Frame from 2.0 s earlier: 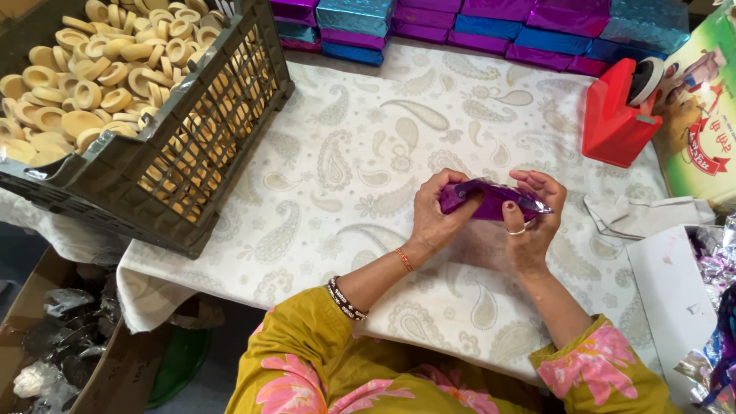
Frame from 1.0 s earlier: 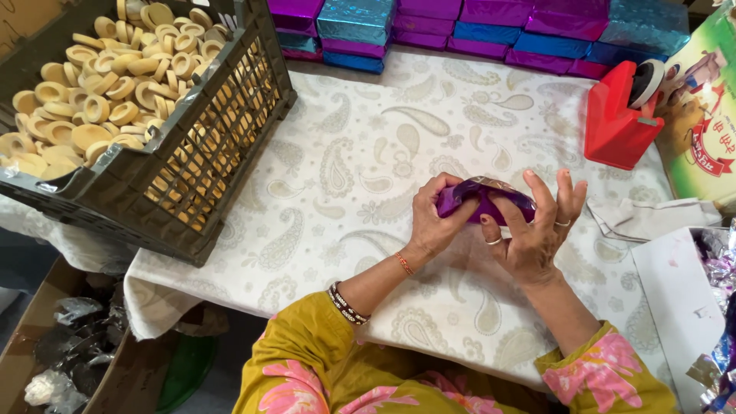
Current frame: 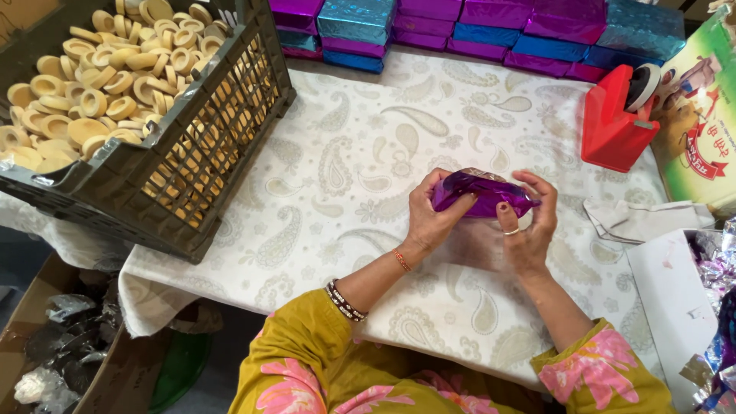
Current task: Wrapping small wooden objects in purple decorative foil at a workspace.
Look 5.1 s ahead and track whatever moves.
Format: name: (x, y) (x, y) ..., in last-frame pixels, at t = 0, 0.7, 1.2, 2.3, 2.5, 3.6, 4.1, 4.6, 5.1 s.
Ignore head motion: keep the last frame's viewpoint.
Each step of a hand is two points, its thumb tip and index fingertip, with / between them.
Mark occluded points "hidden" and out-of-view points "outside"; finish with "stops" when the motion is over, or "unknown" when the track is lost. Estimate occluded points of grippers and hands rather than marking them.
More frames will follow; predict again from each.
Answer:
right hand: (500, 203)/(526, 175) (519, 207)/(535, 191) (527, 206)/(546, 186) (504, 204)/(512, 195) (504, 205)/(512, 196) (502, 208)/(508, 196) (506, 207)/(512, 185) (501, 211)/(518, 181) (496, 207)/(511, 189)

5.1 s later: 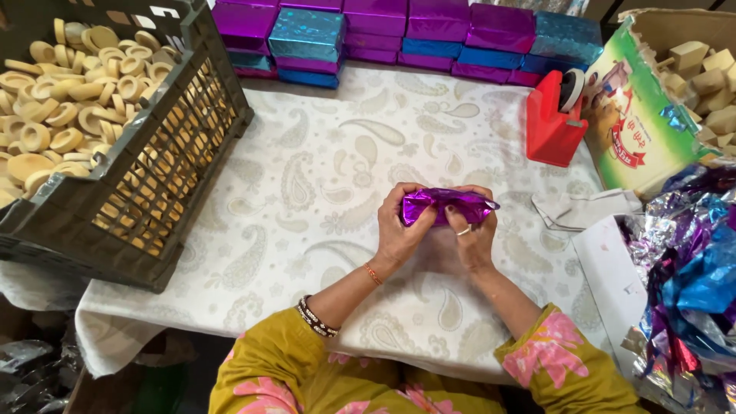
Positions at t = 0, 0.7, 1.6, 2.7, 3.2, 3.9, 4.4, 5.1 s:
purple foil-wrapped box: (446, 209) (441, 199) (437, 193) (440, 200) (439, 202) (442, 201) (444, 199) (443, 195)
left hand: (433, 206)/(424, 191) (427, 196)/(421, 189) (431, 190)/(423, 184) (431, 198)/(430, 185) (430, 204)/(426, 193) (441, 215)/(428, 197) (434, 206)/(434, 182) (433, 205)/(435, 190)
right hand: (449, 208)/(462, 190) (469, 205)/(487, 182) (468, 198)/(470, 191) (465, 196)/(467, 188) (464, 199)/(465, 189) (449, 211)/(466, 192) (451, 206)/(461, 188) (456, 200)/(461, 191)

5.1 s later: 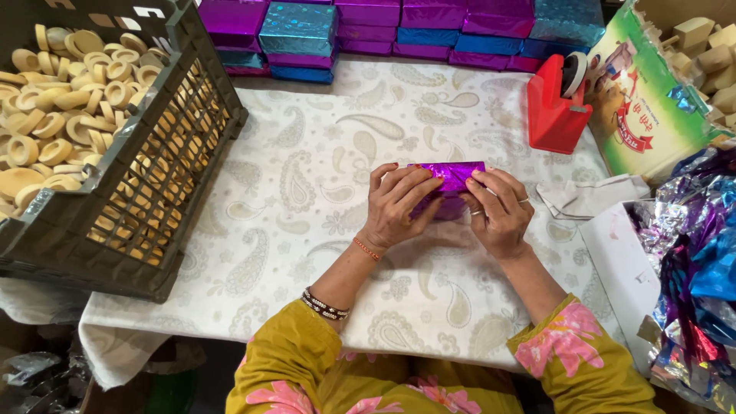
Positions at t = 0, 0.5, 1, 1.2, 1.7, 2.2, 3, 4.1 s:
purple foil-wrapped box: (447, 185) (443, 180) (445, 180) (443, 179) (444, 181) (444, 177) (447, 172) (452, 167)
left hand: (438, 195)/(440, 180) (434, 189)/(440, 176) (434, 190)/(440, 176) (435, 190)/(442, 177) (432, 191)/(438, 180) (430, 189)/(436, 176) (436, 186)/(444, 173) (442, 179)/(450, 166)
right hand: (461, 189)/(467, 180) (474, 183)/(492, 167) (462, 187)/(467, 171) (463, 187)/(470, 173) (528, 151)/(528, 148) (591, 102)/(597, 105) (586, 100)/(598, 97) (598, 102)/(597, 102)

